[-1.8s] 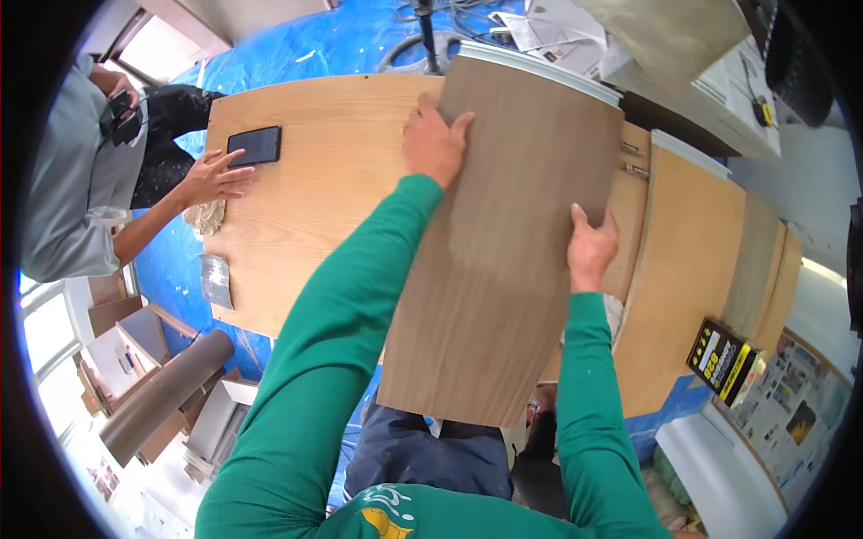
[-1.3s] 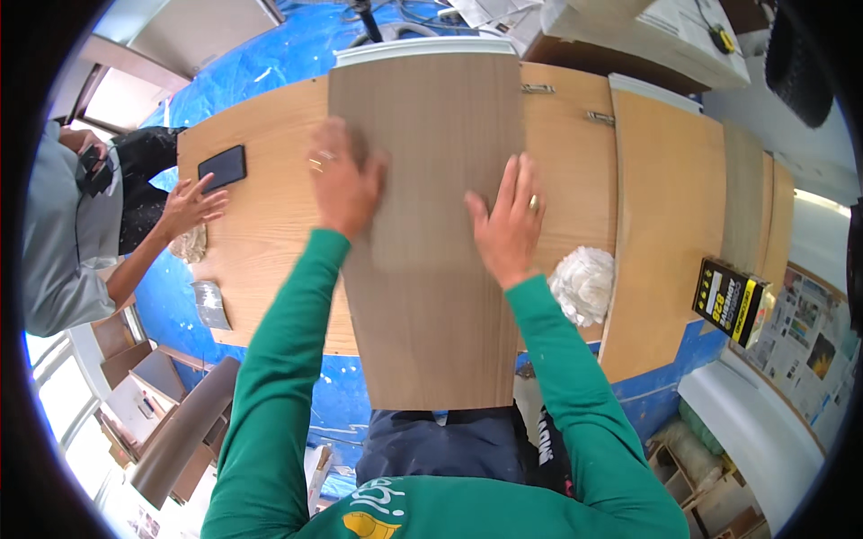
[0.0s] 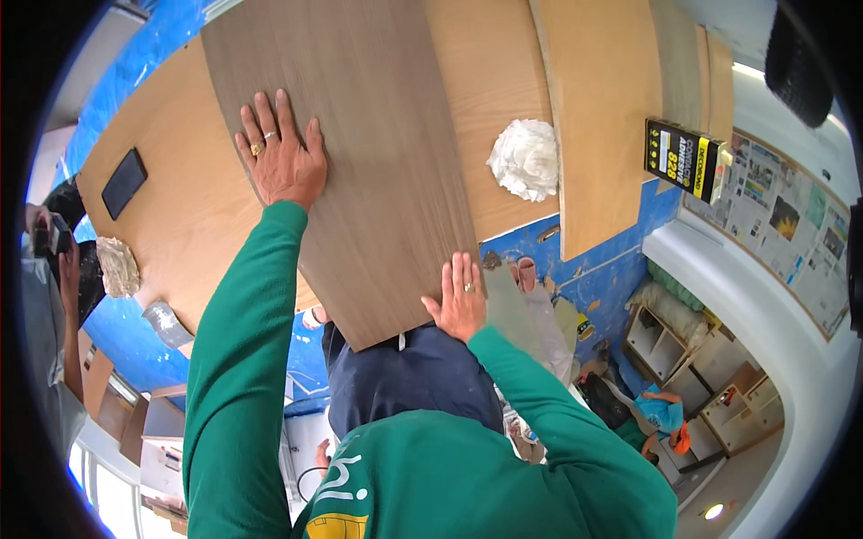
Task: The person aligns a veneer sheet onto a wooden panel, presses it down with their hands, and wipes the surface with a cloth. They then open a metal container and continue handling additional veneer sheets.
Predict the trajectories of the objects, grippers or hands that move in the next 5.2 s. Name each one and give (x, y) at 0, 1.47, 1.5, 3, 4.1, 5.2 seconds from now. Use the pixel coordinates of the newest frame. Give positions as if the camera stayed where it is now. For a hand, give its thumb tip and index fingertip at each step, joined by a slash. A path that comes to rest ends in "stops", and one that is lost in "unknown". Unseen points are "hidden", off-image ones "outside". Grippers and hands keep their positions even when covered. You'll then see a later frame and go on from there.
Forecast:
brown wood-grain veneered panel: (357, 155) (364, 180) (364, 181) (367, 158) (346, 127) (369, 180)
white cloth: (525, 159) (525, 159) (525, 159) (506, 186) (421, 154) (450, 263)
left hand: (311, 125)/(278, 94) (351, 249)/(309, 270) (353, 258)/(313, 280) (355, 320)/(355, 308) (363, 187)/(333, 149) (361, 175)/(332, 136)
right hand: (425, 299)/(447, 262) (314, 49)/outside (315, 47)/outside (509, 176)/(510, 155) (404, 153)/(419, 110) (437, 259)/(461, 225)

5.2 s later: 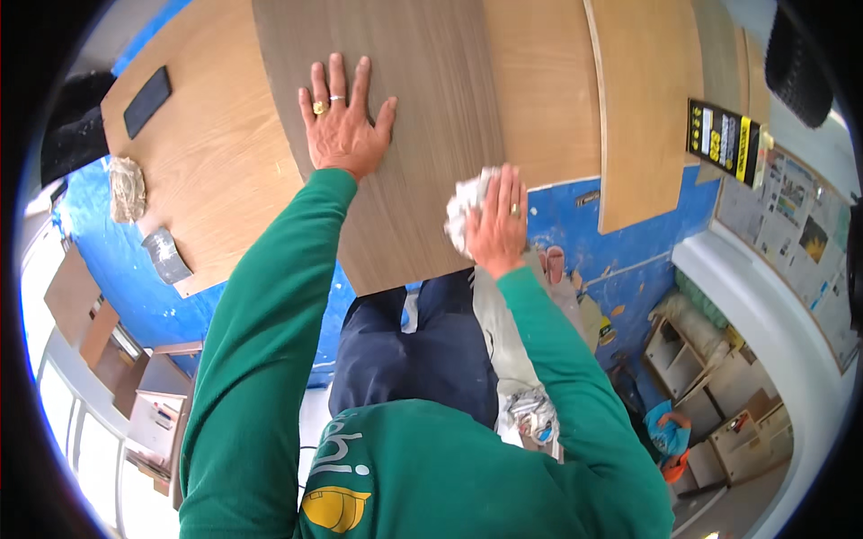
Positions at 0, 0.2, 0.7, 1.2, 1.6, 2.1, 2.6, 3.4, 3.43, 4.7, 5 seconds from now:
brown wood-grain veneered panel: (398, 108) (401, 109) (396, 112) (388, 94) (374, 63) (374, 53) (381, 59) (406, 111) (405, 115) (371, 126) (389, 110)
white cloth: (479, 213) (410, 250) (405, 255) (485, 238) (476, 99) outside outside outside (287, 13) (319, 346) (319, 340)
left hand: (390, 101)/(363, 59) (388, 103)/(361, 60) (387, 99)/(358, 55) (385, 99)/(355, 57) (378, 106)/(357, 67) (391, 117)/(371, 79) (395, 103)/(372, 68) (396, 264)/(394, 258) (395, 263)/(395, 256) (426, 253)/(406, 236) (430, 252)/(417, 237)
right hand: (465, 209)/(494, 174) (376, 257)/(390, 219) (369, 257)/(397, 223) (463, 229)/(500, 212) (439, 115)/(470, 78) outside outside outside outside (392, 273)/(366, 280) (372, 283)/(355, 289)

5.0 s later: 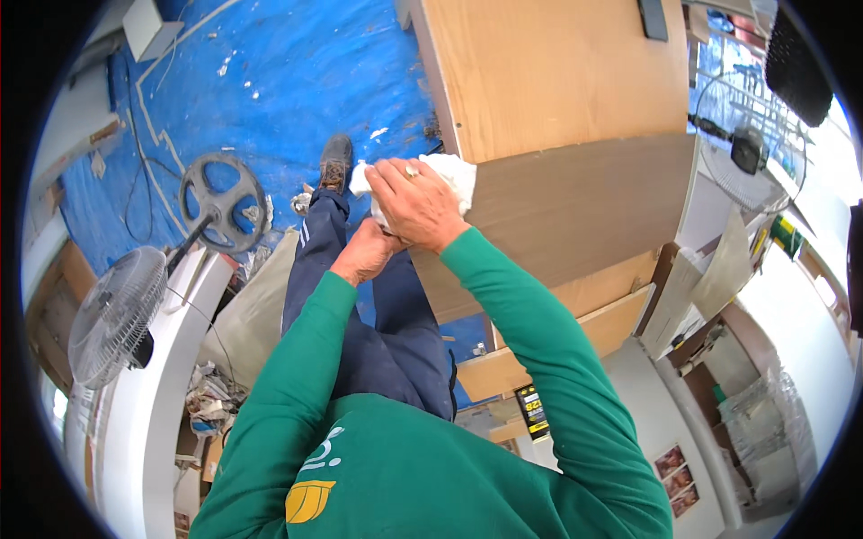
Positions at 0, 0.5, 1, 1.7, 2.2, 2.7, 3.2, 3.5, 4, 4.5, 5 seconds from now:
brown wood-grain veneered panel: (566, 216) (563, 216) (561, 224) (580, 208) (555, 189) (555, 193) (557, 196) (552, 188) (601, 221) (587, 192) (583, 189)
white cloth: (421, 189) (554, 206) (596, 180) (507, 207) (666, 166) (612, 170) (638, 181) (628, 224) (464, 271) (588, 235) (607, 230)
left hand: (411, 243)/(414, 221) (394, 189)/(402, 186) (395, 194)/(396, 187) (421, 207)/(395, 187) (405, 211)/(377, 192) (403, 204)/(376, 182) (404, 207)/(378, 186) (401, 204)/(377, 178) (572, 203)/(594, 187) (574, 177)/(603, 163) (571, 175)/(601, 162)
right hand: (385, 194)/(373, 171) (530, 187)/(547, 170) (589, 153)/(595, 141) (465, 204)/(478, 176) (662, 138)/(677, 132) (596, 141)/(612, 130) (634, 151)/(652, 154) (628, 194)/(647, 203) (442, 242)/(475, 242) (580, 211)/(603, 215) (615, 204)/(628, 212)

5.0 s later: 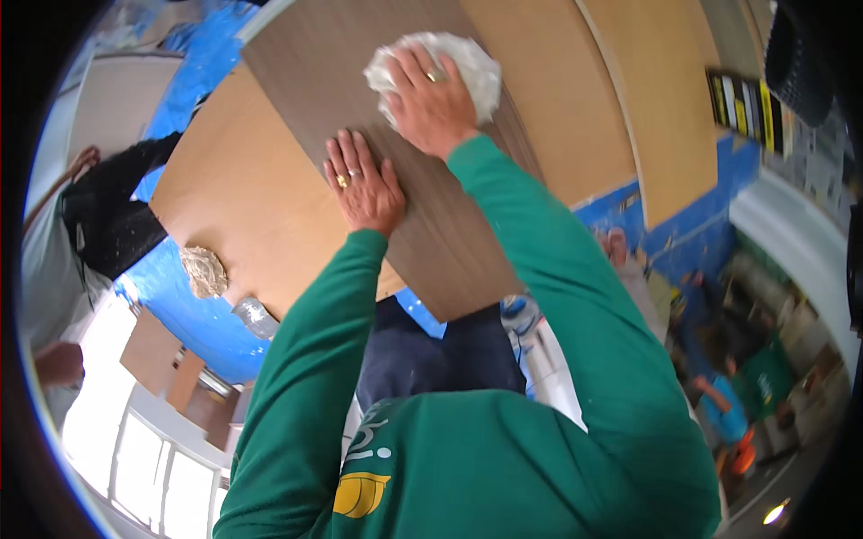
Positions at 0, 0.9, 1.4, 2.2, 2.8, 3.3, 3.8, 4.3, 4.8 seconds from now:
brown wood-grain veneered panel: (398, 135) (424, 140) hidden hidden (406, 120) (402, 110) stops
white cloth: (434, 81) (522, 257) (514, 263) (459, 289) (520, 246) (434, 3) (502, 144) outside outside
left hand: (388, 166)/(356, 138) (368, 132)/(334, 108) unknown
right hand: (392, 95)/(393, 61) (507, 234)/(543, 235) (504, 242)/(537, 246) (437, 275)/(473, 272) (482, 248)/(504, 216) (396, 20)/outside (477, 170)/(482, 124) outside outside

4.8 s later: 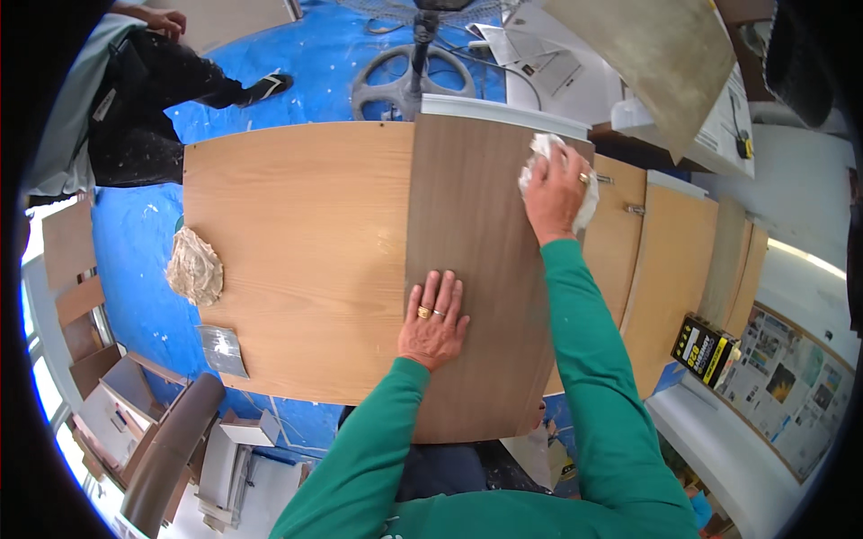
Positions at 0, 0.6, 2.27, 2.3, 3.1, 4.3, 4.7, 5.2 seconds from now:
white cloth: (560, 181) (452, 140) (449, 228) (447, 227) (522, 189) (575, 229) (565, 245) (561, 241)
left hand: (465, 319)/(457, 282) (459, 320)/(451, 284) (468, 319)/(459, 281) (467, 320)/(458, 283) (459, 317)/(452, 280) (450, 312)/(446, 274) stops
right hand: (542, 160)/(552, 145) (421, 148)/(421, 128) (420, 216)/(407, 200) (419, 231)/(405, 215) (489, 179)/(495, 164) (570, 213)/(576, 201) (577, 222)/(583, 216) (574, 209)/(574, 213)

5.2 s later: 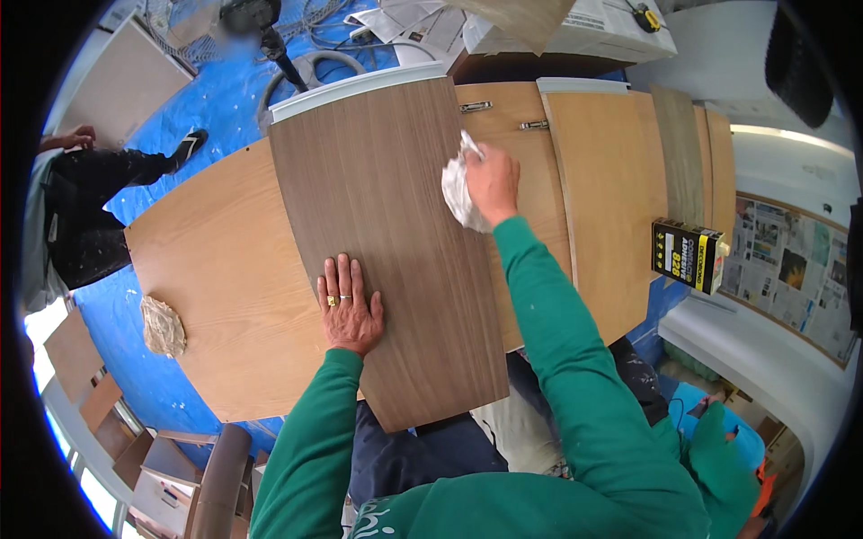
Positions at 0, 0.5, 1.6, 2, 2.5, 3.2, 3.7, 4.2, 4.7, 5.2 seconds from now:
brown wood-grain veneered panel: (391, 243) (401, 252) (411, 289) (409, 297) (404, 290) (389, 238) (390, 240) (403, 269) (414, 273) (423, 257)
white cloth: (465, 186) (495, 336) (409, 199) (436, 401) (483, 382) (465, 318) (418, 126) (400, 237) (427, 405) (373, 358)
left hand: (374, 295)/(353, 261) (374, 289)/(355, 255) (373, 284)/(352, 251) (378, 280)/(355, 246) (374, 278)/(351, 246) (375, 291)/(353, 257) (381, 296)/(359, 262) (364, 286)/(354, 254) (337, 319)/(315, 299) (407, 400)/(401, 388)
right hand: (467, 149)/(471, 154) (500, 314)/(504, 307) (413, 188)/(423, 151) (422, 413)/(430, 395) (485, 376)/(500, 372) (459, 314)/(473, 302) (408, 117)/(417, 108) (390, 236)/(396, 226) (432, 407)/(425, 400) (368, 354)/(359, 347)

